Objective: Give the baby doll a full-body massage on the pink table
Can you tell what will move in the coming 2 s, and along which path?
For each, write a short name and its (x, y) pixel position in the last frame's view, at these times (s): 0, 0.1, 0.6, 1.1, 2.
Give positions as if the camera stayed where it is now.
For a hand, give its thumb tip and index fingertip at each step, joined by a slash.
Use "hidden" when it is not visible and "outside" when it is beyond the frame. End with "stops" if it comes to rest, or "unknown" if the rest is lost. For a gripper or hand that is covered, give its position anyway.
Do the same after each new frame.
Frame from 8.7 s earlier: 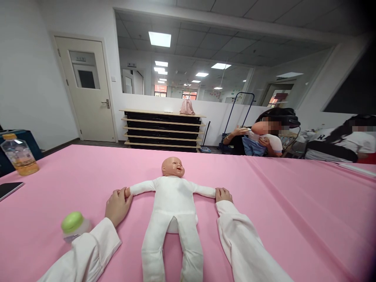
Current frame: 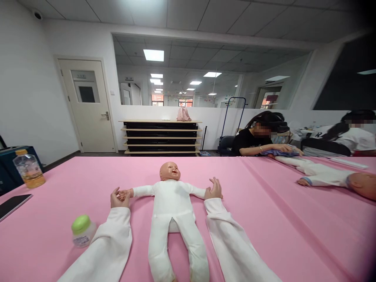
left hand: (129, 192)/(118, 187) (132, 189)/(120, 184) (144, 176)/(143, 174) (143, 179)/(143, 178) (145, 177)/(144, 177)
right hand: (194, 176)/(195, 171) (187, 175)/(188, 171) (141, 170)/(141, 168) unknown

